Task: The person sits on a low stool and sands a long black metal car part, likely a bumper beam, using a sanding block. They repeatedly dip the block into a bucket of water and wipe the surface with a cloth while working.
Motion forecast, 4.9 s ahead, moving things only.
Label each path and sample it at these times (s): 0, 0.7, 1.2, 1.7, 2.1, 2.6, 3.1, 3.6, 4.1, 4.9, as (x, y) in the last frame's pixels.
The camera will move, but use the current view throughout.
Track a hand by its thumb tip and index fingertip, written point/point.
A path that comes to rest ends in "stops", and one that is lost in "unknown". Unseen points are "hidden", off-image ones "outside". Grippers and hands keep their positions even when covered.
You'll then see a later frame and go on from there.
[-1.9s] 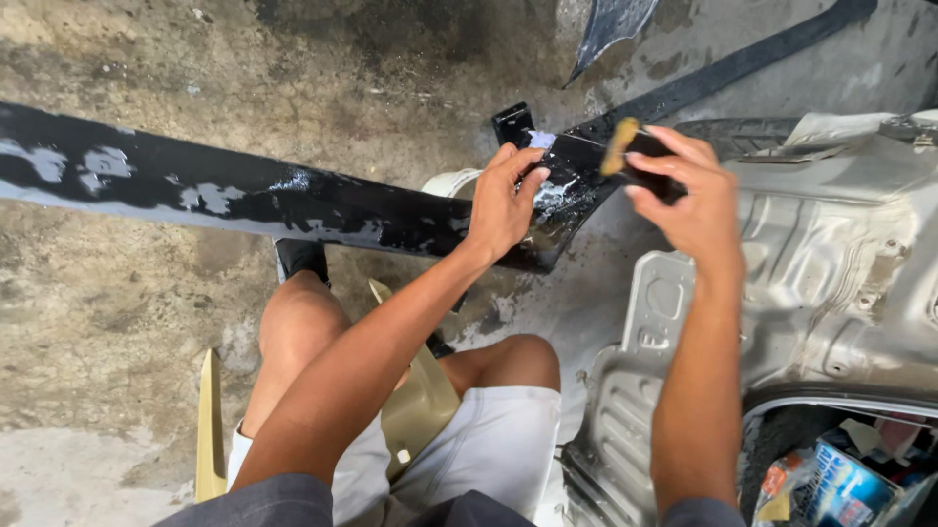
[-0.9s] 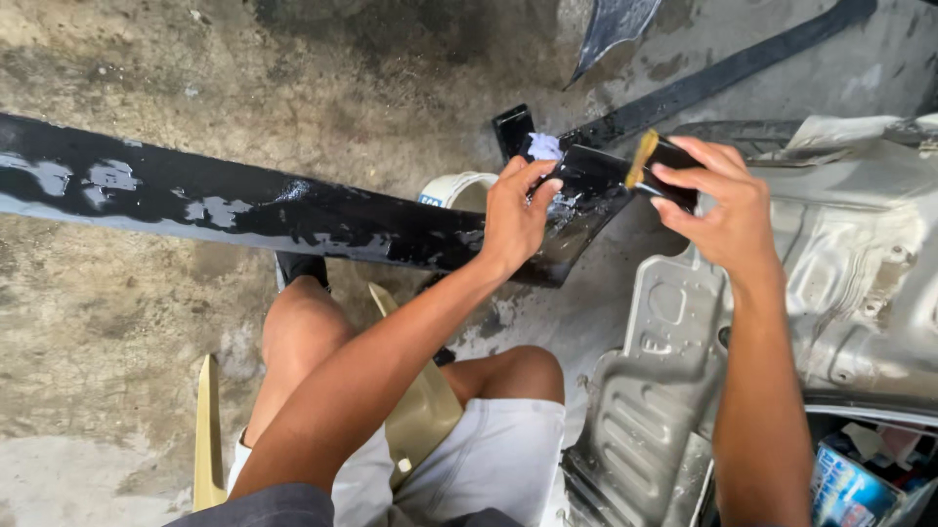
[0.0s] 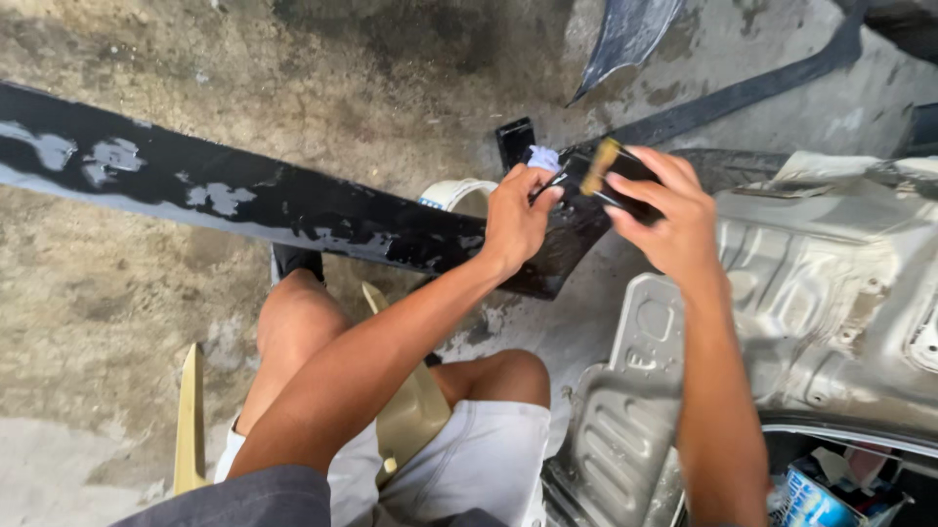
black and yellow sanding block: (621, 180) (612, 187) (656, 192) (642, 181) (669, 187) (681, 191) (681, 202) (685, 203) (687, 190) (585, 166)
right hand: (615, 214)/(616, 179) (590, 185)/(623, 168) (621, 202)/(641, 173) (617, 201)/(637, 168) (634, 206)/(646, 169) (649, 214)/(659, 175) (648, 220)/(658, 186) (653, 220)/(667, 184) (652, 207)/(673, 172) (588, 199)/(594, 165)

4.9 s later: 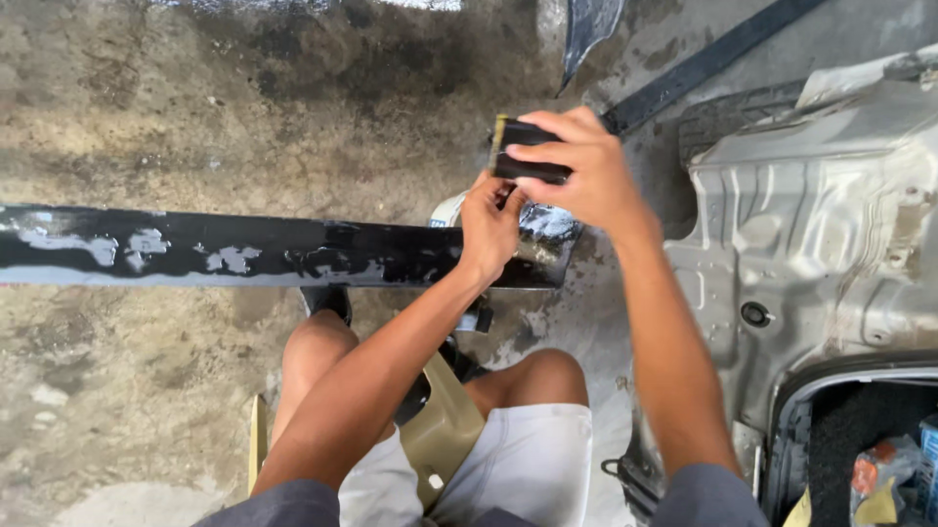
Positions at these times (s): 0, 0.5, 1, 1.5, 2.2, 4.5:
long black car side skirt: (300, 252) (312, 249) (315, 253) (317, 258) (311, 244) (205, 212)
black and yellow sanding block: (529, 152) (552, 148) (609, 147) (656, 163) (638, 162) hidden
left hand: (527, 187)/(524, 179) (527, 185)/(524, 180) (532, 190)/(532, 180) (533, 192)/(534, 182) (531, 187)/(541, 146) (506, 221)/(504, 184)
right hand: (543, 183)/(535, 149) (565, 178)/(564, 142) (603, 185)/(606, 149) (651, 192)/(653, 158) (655, 170)/(651, 144) (593, 195)/(587, 197)

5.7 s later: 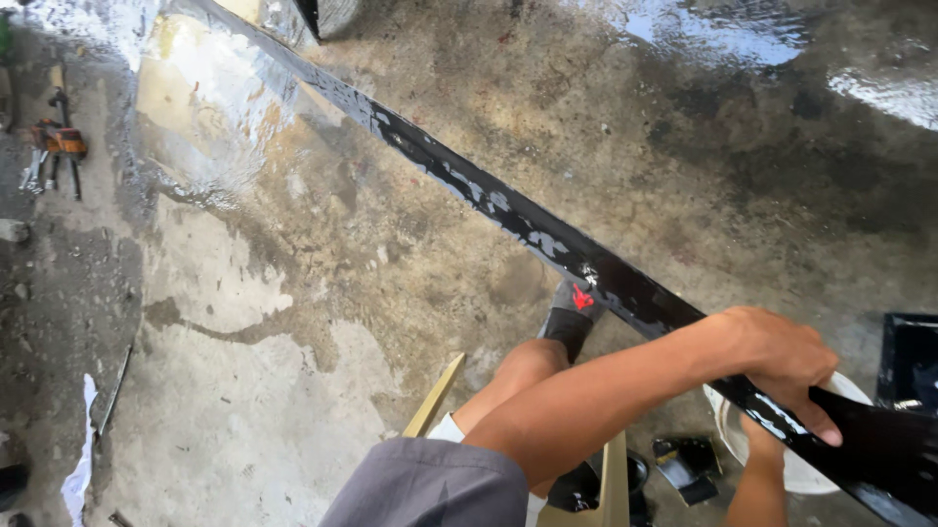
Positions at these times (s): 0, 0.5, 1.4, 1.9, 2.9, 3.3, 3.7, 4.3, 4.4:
long black car side skirt: (550, 237) (603, 269) (595, 297) (541, 242) (535, 253) (542, 269) (595, 318) (573, 320) (573, 322)
black and yellow sanding block: hidden hidden outside outside outside outside outside outside (915, 393)
left hand: (833, 445)/(789, 398) (824, 441)/(778, 387) (790, 452)/(758, 396) (814, 479)/(819, 405) (796, 478)/(767, 418) (783, 431)/(785, 428) (836, 469)/(767, 413) (823, 490)/(749, 433) (827, 498)/(753, 440)
right hand: (775, 364)/(804, 364) (797, 362)/(818, 364) outside outside outside outside outside outside (910, 443)/(914, 400)

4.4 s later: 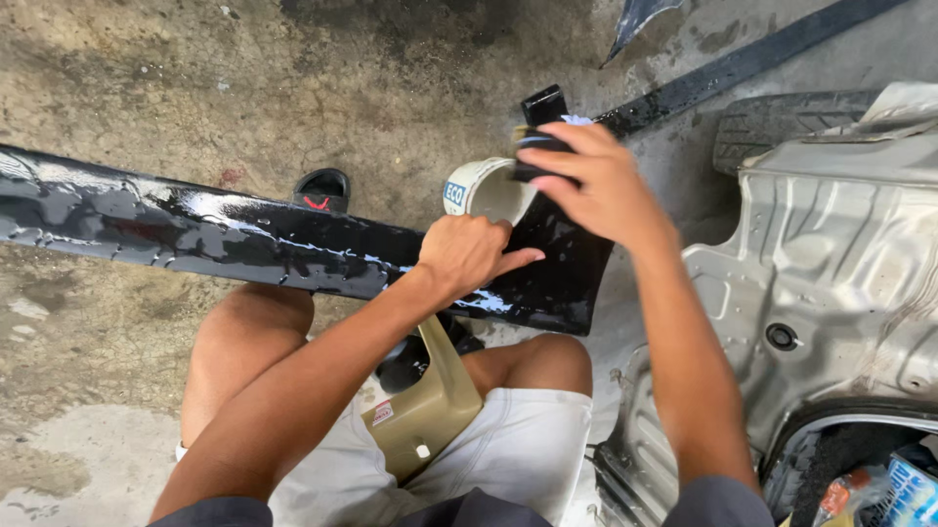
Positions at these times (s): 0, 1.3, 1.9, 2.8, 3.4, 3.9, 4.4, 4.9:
long black car side skirt: (300, 246) (305, 239) (321, 203) (378, 217) (401, 219) (399, 207) (388, 198) (384, 194)
black and yellow sanding block: (545, 155) (604, 183) (613, 217) hidden hidden (524, 203) (528, 187) (527, 196)
left hand: (537, 256)/(486, 249) (552, 256)/(494, 252) (513, 187)/(484, 194) (462, 218)/(453, 197) (483, 247)/(484, 211) (482, 239)/(486, 202) (481, 233)/(487, 195) (481, 231)/(487, 192)
right hand: (556, 190)/(546, 160) (574, 214)/(580, 183) (600, 224)/(621, 207) (498, 231)/(507, 219) (515, 239)/(530, 231) (518, 221)/(529, 211) (521, 200)/(530, 188) (521, 212)/(527, 200)

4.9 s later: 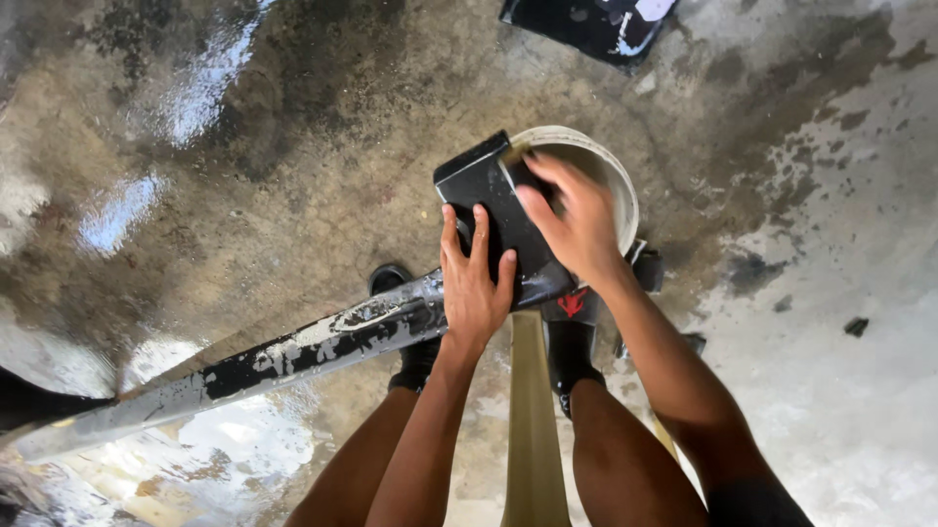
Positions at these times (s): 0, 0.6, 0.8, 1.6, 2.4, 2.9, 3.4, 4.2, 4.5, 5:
long black car side skirt: (330, 340) (327, 342) (333, 341) (346, 342) (338, 343) (341, 345) (342, 345) (350, 342) stops
black and yellow sanding block: (528, 173) (521, 164) (569, 259) (552, 226) (553, 230) (543, 196) (537, 193) (585, 291) (554, 227) (571, 259)
left hand: (511, 253)/(478, 205) (509, 255)/(478, 208) (508, 257)/(476, 209) (509, 261)/(478, 216) (512, 264)/(479, 219) (512, 263)/(479, 218) (514, 264)/(482, 220) stops
right hand: (530, 206)/(536, 174) (523, 189)/(528, 157) (568, 276)/(570, 247) (554, 246)/(560, 219) (559, 261)/(563, 229) (549, 227)/(553, 197) (542, 215)/(545, 185) (587, 319)/(588, 286) (564, 261)/(567, 229) (581, 286)/(581, 252)

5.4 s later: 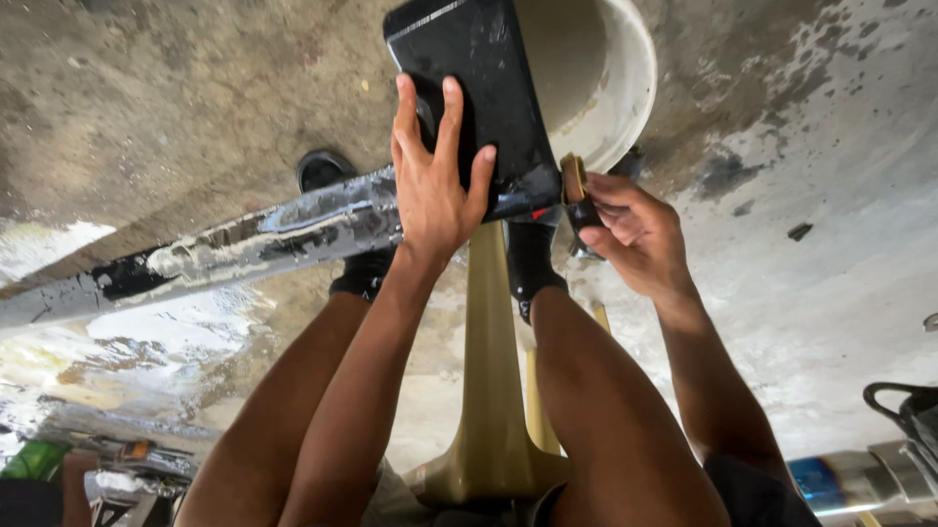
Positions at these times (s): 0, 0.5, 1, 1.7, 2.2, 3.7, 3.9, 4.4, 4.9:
long black car side skirt: (286, 234) (285, 231) (283, 234) (287, 241) (282, 237) (261, 229) (228, 227) (206, 235) (210, 234)
black and yellow sanding block: (579, 195) (570, 176) (535, 73) (547, 102) (572, 217) (580, 181) (530, 111) stops
left hand: (486, 148)/(449, 83) (485, 147)/(447, 81) (480, 147)/(444, 80) (479, 151)/(443, 84) (479, 148)/(444, 83) (462, 204)/(457, 94) (435, 186)/(436, 69) (427, 182)/(417, 60) (427, 177)/(419, 64)
right hand: (584, 223)/(585, 178) (574, 210)/(571, 167) (538, 97)/(542, 57) (558, 116)/(560, 84) (570, 219)/(580, 182) (575, 203)/(587, 163) (531, 144)/(538, 93) (520, 128)/(528, 89) (524, 140)/(523, 66)

